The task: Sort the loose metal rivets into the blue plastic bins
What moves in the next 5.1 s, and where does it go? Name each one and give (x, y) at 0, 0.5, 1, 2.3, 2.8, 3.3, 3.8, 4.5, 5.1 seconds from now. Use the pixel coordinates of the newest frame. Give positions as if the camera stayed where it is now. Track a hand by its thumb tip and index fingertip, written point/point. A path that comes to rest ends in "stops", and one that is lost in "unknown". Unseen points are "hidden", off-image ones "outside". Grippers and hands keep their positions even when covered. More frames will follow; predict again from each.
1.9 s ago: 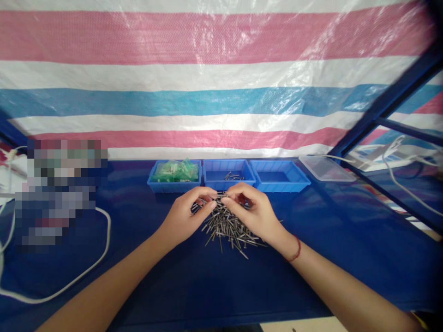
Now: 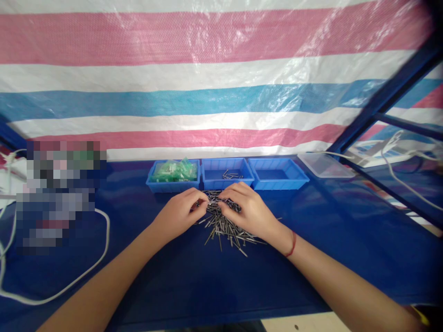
silver metal rivet: (210, 203) (216, 201) (218, 203) (235, 173) hidden hidden hidden hidden hidden
silver metal rivet: hidden hidden hidden hidden hidden (210, 210) (212, 207) (216, 199) (227, 173)
left hand: (206, 204)/(208, 207) (215, 205)/(216, 208) (218, 207)/(219, 208) (214, 211)/(217, 208) (212, 224)/(209, 223) (207, 211)/(204, 213) (211, 205)/(210, 206) (210, 202)/(213, 200) (207, 214)/(205, 213)
right hand: (221, 204)/(218, 203) (220, 203)/(218, 204) (221, 204)/(214, 202) (241, 174)/(238, 174) (231, 191)/(225, 190) (215, 214)/(214, 214) (215, 211)/(213, 214) (221, 203)/(220, 203) (225, 184)/(225, 175)

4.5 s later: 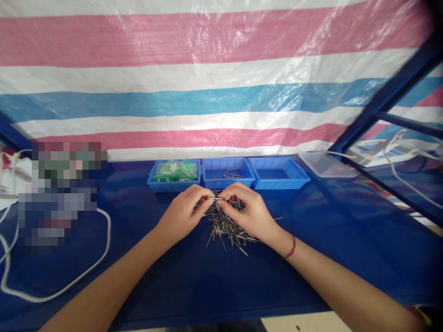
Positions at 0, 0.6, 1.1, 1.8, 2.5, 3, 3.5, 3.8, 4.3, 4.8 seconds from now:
silver metal rivet: (217, 198) (227, 172) hidden hidden hidden hidden hidden hidden hidden hidden
left hand: (211, 201)/(213, 200) (208, 213)/(206, 212) (212, 218)/(211, 220) (211, 203)/(211, 202) (213, 206)/(216, 197) (219, 223)/(226, 223) (217, 220)/(217, 218) (217, 219)/(216, 213) (220, 224)/(213, 221) (217, 218)/(213, 218)
right hand: (222, 202)/(221, 203) (226, 183)/(226, 175) (226, 197)/(222, 196) (218, 205)/(214, 205) (221, 199)/(220, 198) (230, 187)/(228, 180) (229, 193)/(224, 189) (227, 195)/(221, 193) (224, 198)/(219, 198) (222, 201)/(218, 204)

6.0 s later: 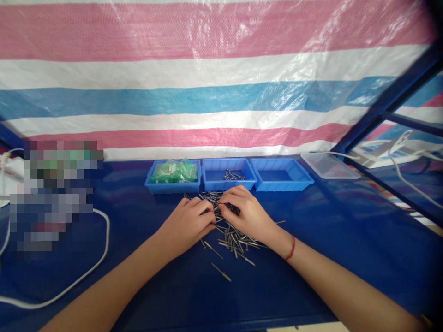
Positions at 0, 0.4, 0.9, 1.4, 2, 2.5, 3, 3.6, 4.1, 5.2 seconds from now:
silver metal rivet: hidden hidden (217, 202) (217, 205) (222, 183) hidden hidden hidden hidden hidden
silver metal rivet: (221, 272) (221, 272) (221, 272) (221, 272) (221, 272) (222, 273) hidden hidden (208, 212) (215, 205)
left hand: (215, 225)/(213, 225) (215, 218)/(212, 219) (214, 207)/(216, 208) (216, 210)/(218, 209) (211, 207)/(210, 198) (219, 283)/(221, 276) (208, 210)/(209, 209) (208, 213)/(209, 216) (208, 215)/(213, 207) (213, 209)/(215, 206)
right hand: (222, 206)/(219, 209) (224, 205)/(220, 208) (220, 204)/(221, 207) (221, 206)/(217, 206) (228, 189)/(226, 190) (237, 184)/(236, 187) (224, 213)/(224, 218) (214, 228)/(217, 230) (219, 214)/(213, 213) (219, 210)/(216, 212)

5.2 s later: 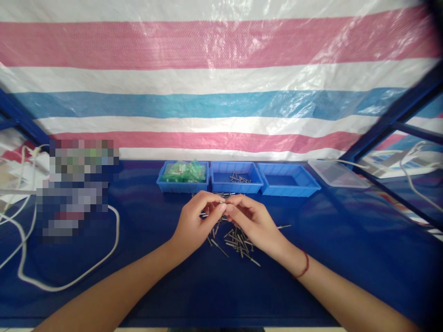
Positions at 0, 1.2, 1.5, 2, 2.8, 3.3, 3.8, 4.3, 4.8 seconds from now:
silver metal rivet: (226, 202) (237, 178) hidden hidden hidden hidden hidden hidden hidden
left hand: (222, 206)/(223, 204) (208, 192)/(213, 185) (208, 210)/(212, 213) (206, 221)/(203, 224) (220, 208)/(219, 211) (223, 209)/(221, 212) (225, 211)/(224, 212) (221, 209)/(220, 203) (205, 234)/(209, 234)
right hand: (228, 207)/(224, 210) (242, 182)/(237, 176) (234, 204)/(227, 200) (224, 217)/(219, 218) (229, 208)/(225, 204) (228, 206)/(227, 209) (228, 209)/(226, 210) (233, 204)/(228, 205) (244, 188)/(241, 184)

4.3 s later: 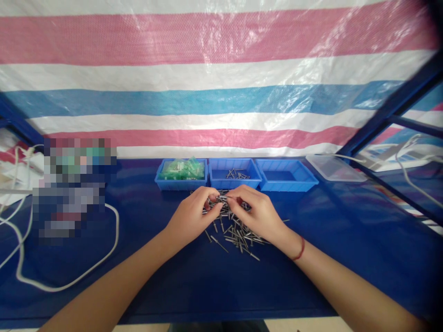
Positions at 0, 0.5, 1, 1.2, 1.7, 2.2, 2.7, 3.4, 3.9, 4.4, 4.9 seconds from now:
silver metal rivet: hidden hidden (215, 215) (219, 211) (223, 206) (223, 202) (237, 174) hidden hidden hidden hidden
left hand: (219, 206)/(219, 200) (204, 231)/(208, 231) (209, 217)/(209, 222) (215, 211)/(216, 215) (220, 206)/(222, 207) (219, 202)/(221, 205) (218, 208)/(219, 213) (218, 221)/(214, 221) (221, 223)/(219, 224) (217, 222)/(218, 221) (216, 220)/(216, 224)
right hand: (231, 200)/(226, 202) (242, 185)/(240, 181) (220, 216)/(219, 216) (220, 215)/(220, 222) (222, 212)/(220, 215) (226, 207)/(228, 210) (238, 180)/(242, 180) (233, 195)/(232, 200) (229, 201)/(227, 206) (227, 204)/(226, 211) (229, 216)/(232, 224)

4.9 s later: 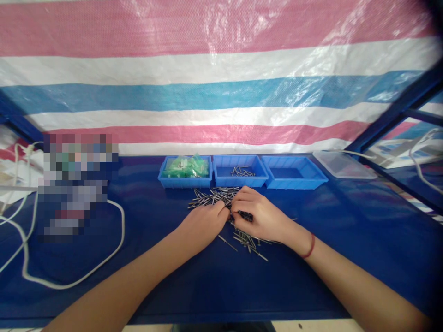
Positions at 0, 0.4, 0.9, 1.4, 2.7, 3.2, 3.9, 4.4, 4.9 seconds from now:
silver metal rivet: hidden hidden hidden (224, 204) (227, 202) (231, 197) (232, 197) (232, 199) (244, 172)
left hand: (221, 218)/(221, 222) (220, 215)/(218, 218) (219, 212)/(218, 215) (218, 201)/(221, 205) (221, 200)/(221, 206) (229, 203)/(230, 202) (228, 201)/(229, 199) (229, 202)/(232, 204) (210, 203)/(218, 204)
right hand: (235, 215)/(238, 223) (235, 221)/(234, 225) (230, 220)/(227, 218) (229, 211)/(226, 212) (235, 205)/(227, 196) (238, 198)/(234, 198) (234, 201)/(231, 205) (237, 200)/(239, 204) (246, 183)/(244, 176)

